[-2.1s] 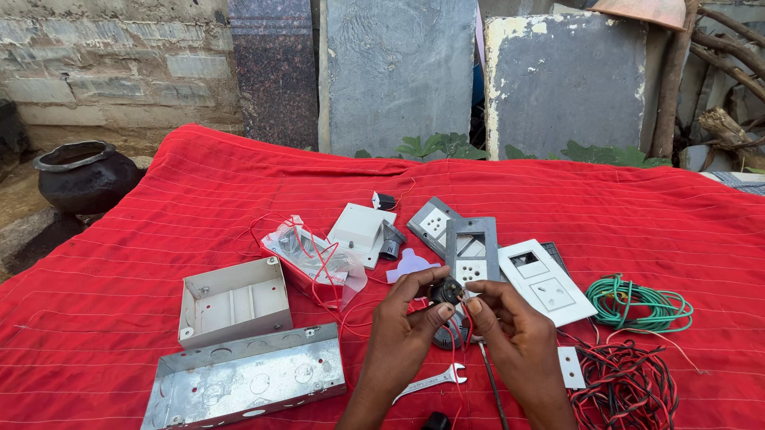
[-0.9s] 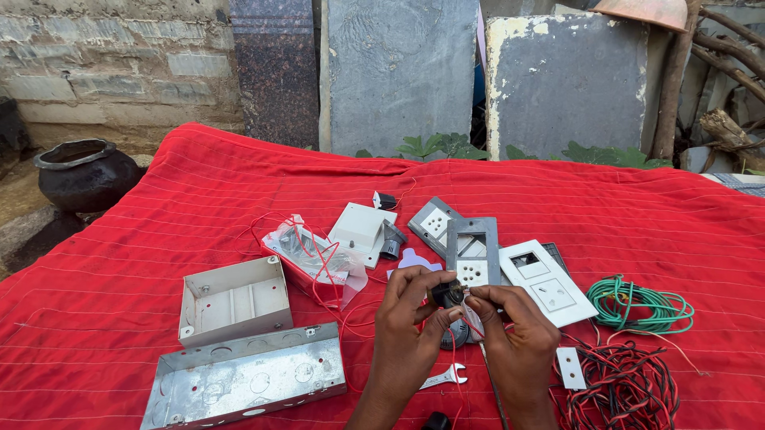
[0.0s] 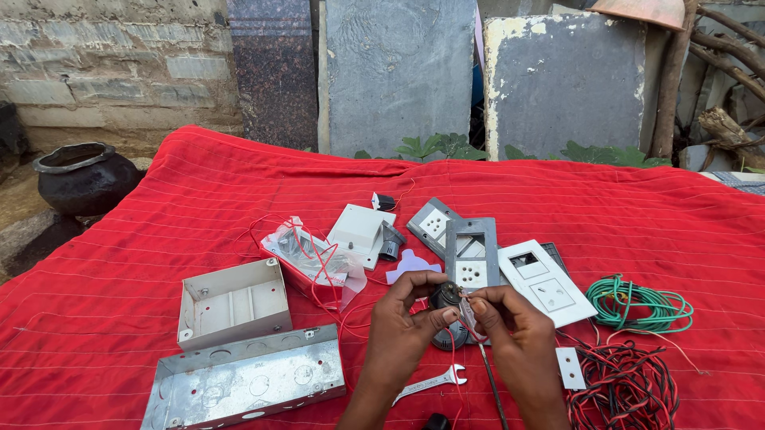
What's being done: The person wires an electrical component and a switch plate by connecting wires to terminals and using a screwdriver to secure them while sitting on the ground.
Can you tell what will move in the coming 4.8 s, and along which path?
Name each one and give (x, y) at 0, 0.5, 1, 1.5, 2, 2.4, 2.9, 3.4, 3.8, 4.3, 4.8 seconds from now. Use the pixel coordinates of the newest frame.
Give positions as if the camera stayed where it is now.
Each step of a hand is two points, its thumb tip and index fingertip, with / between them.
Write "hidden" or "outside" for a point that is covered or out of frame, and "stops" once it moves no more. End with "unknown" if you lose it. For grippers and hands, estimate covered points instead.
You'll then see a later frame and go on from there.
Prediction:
small round black bulb holder: (445, 295) (413, 307) (420, 310) (417, 309) (407, 307) (405, 308) (412, 317) (404, 309) (408, 310) (407, 307) (423, 287)
thin red wire: (469, 322) (459, 316) (462, 312) (452, 308) (445, 299) (445, 306) (447, 320) (441, 306) (446, 311) (442, 321) (456, 322)
left hand: (457, 312)/(445, 278) (445, 293)/(447, 293) (455, 301)/(454, 293) (451, 297)/(448, 293) (438, 289)/(442, 295) (440, 294)/(434, 297) (443, 300)/(438, 304) (430, 285)/(440, 300) (440, 294)/(436, 296) (429, 285)/(445, 287) (433, 299)/(425, 263)
right hand: (474, 300)/(467, 295) (488, 296)/(477, 298) (471, 299)/(473, 294) (466, 305)/(457, 304) (458, 305)/(454, 293) (457, 304)/(454, 294) (455, 312)/(449, 312) (449, 308)/(450, 297) (451, 308)/(453, 301) (463, 307)/(453, 304) (465, 309)/(462, 290)

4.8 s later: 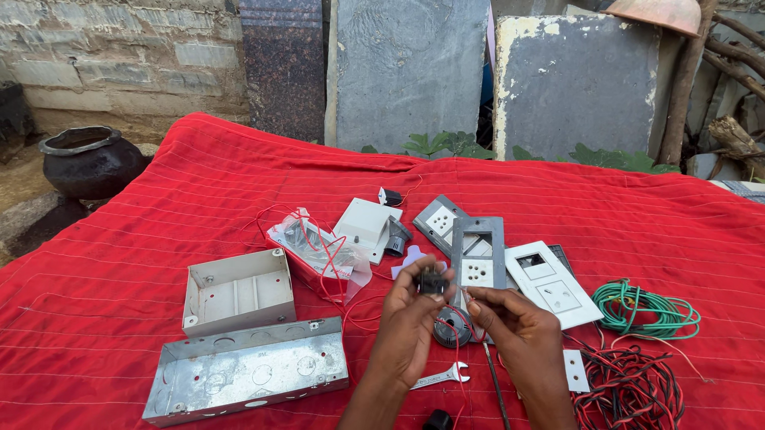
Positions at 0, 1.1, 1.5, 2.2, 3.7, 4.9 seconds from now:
small round black bulb holder: (432, 283) (463, 294) (464, 294) (464, 296) (469, 302) (468, 301)
thin red wire: (464, 319) (480, 322) (481, 322) (481, 316) (483, 326) (482, 327)
left hand: (442, 295)/(434, 259) (470, 319)/(469, 265) (473, 321)/(470, 266) (472, 324)/(468, 267) (465, 323)/(475, 276) (467, 318)/(475, 278)
right hand: (473, 306)/(471, 287) (492, 307)/(495, 289) (492, 307)/(495, 290) (490, 304)/(495, 289) (490, 302)/(498, 292) (495, 311)/(497, 303)

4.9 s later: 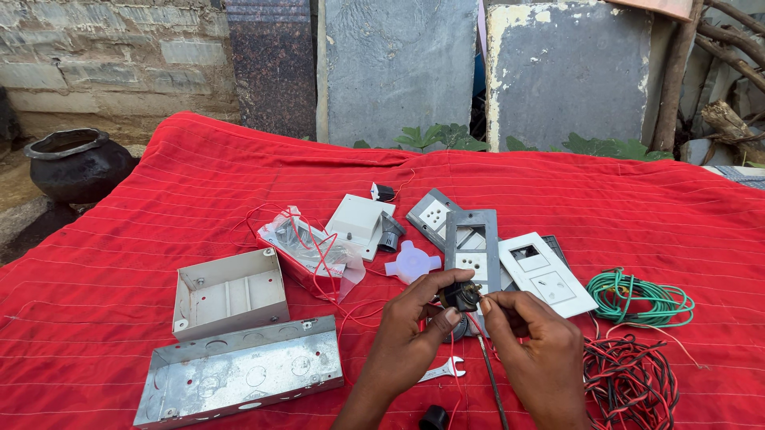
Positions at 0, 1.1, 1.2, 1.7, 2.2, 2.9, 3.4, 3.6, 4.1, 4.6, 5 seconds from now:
small round black bulb holder: (461, 296) (417, 306) (414, 305) (418, 307) (409, 315) (414, 309) (421, 306) (425, 304) (413, 312) (412, 310) (404, 309)
thin red wire: (476, 322) (462, 318) (460, 314) (452, 312) (445, 312) (452, 312) (468, 317) (470, 318) (452, 296) (455, 300) (451, 295)
left hand: (460, 314)/(468, 273) (452, 299)/(449, 301) (444, 297)/(450, 300) (446, 299)/(447, 307) (416, 279)/(421, 294) (449, 303)/(450, 307) (459, 306)/(458, 285) (455, 309)/(461, 295) (448, 301)/(452, 309) (449, 300)/(451, 301) (441, 293)/(438, 294)
right hand: (488, 305)/(491, 298) (468, 310)/(466, 301) (469, 309)/(467, 299) (459, 315)/(460, 305) (465, 311)/(461, 303) (463, 318)/(463, 305) (478, 309)/(480, 297) (478, 310)/(478, 299) (465, 312)/(466, 299) (469, 310)/(463, 290) (471, 301)/(463, 284)

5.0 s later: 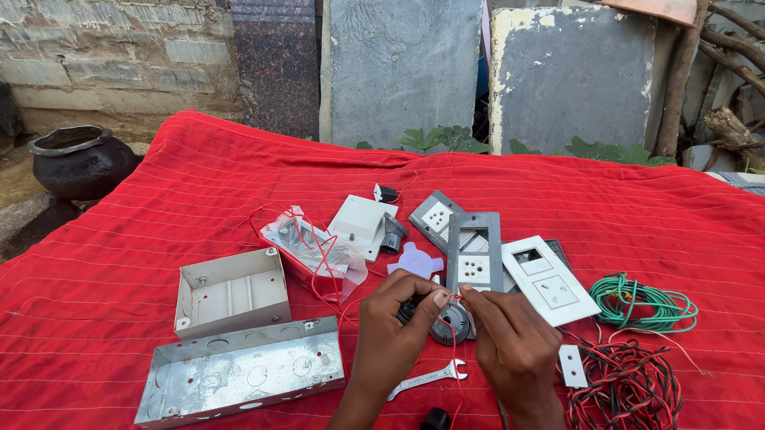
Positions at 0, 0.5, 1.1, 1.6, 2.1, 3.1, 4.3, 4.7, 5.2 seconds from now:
small round black bulb holder: (408, 311) (419, 313) (420, 313) (438, 337) (441, 341) (431, 337) (433, 342) (421, 326) (430, 313)
thin red wire: (455, 297) (471, 311) (459, 292) (474, 318) (472, 330) (472, 320) (471, 338) (465, 313) (472, 294)
left hand: (445, 295)/(442, 296) (457, 302)/(458, 301) (460, 305)/(463, 287) (471, 333)/(472, 323) (467, 345)/(466, 336) (468, 332)/(469, 333) (464, 346)/(462, 349) (459, 322)/(457, 320) (421, 281)/(434, 271)
right hand: (475, 304)/(468, 287) (482, 318)/(468, 321) (468, 307)/(469, 289) (481, 324)/(473, 292) (484, 328)/(478, 321) (492, 320)/(481, 301) (485, 337)/(484, 329) (484, 318)/(477, 296) (469, 308)/(472, 276)

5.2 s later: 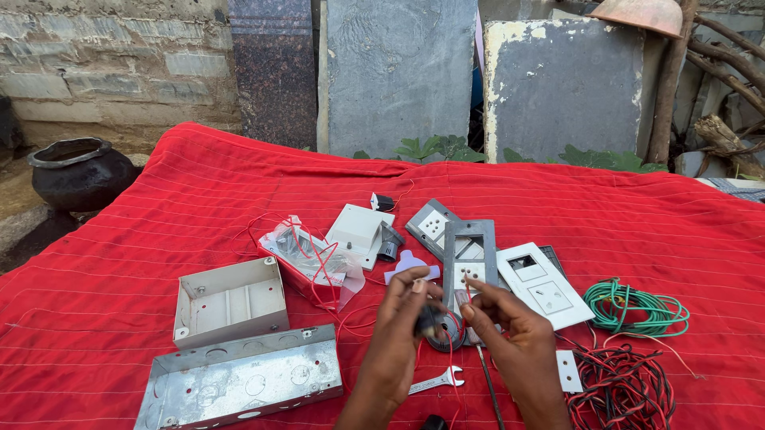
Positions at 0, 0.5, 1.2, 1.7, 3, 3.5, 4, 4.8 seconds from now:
small round black bulb holder: (427, 318) (420, 290) (439, 291) (449, 297) (457, 303) (458, 303) (459, 307) (464, 313)
thin red wire: (467, 299) (476, 305) (476, 304) (474, 310) (477, 311) (475, 310) (474, 308) (477, 315)
left hand: (417, 286)/(430, 276) (435, 294)/(415, 267) (449, 309)/(440, 275) (435, 296)/(457, 269) (441, 300)/(464, 281) (447, 303)/(464, 282) (451, 309)/(467, 285) (458, 317)/(473, 291)
right hand: (465, 312)/(468, 281) (481, 318)/(475, 289) (499, 317)/(491, 297) (491, 323)/(488, 305) (484, 318)/(486, 298) (481, 316)/(486, 298) (483, 316)/(487, 299) (483, 320)/(482, 309)

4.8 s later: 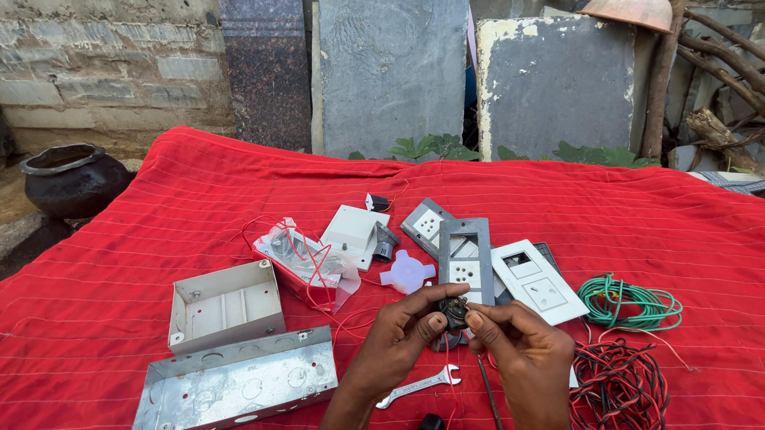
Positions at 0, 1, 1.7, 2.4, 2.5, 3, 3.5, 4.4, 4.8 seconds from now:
small round black bulb holder: (454, 312) (453, 302) (448, 303) (455, 305) (453, 306) (445, 297) stops
thin red wire: (467, 314) (471, 318) (456, 312) (417, 278) (468, 315) (459, 305) (465, 303) (477, 312) (465, 316)
left hand: (448, 316)/(464, 290) (444, 306)/(455, 282) (456, 314)/(448, 291) (442, 320)/(449, 292) (459, 320)/(454, 297) (441, 308)/(439, 283) (440, 311)/(443, 285) (435, 302)/(440, 286) (436, 301)/(436, 289)
right hand: (474, 319)/(473, 307) (480, 307)/(483, 287) (466, 308)/(469, 303) (461, 305)/(474, 306) (473, 304)/(470, 308) (464, 305)/(456, 287) (469, 307)/(460, 290) (458, 322)/(460, 287) (446, 319)/(462, 289)

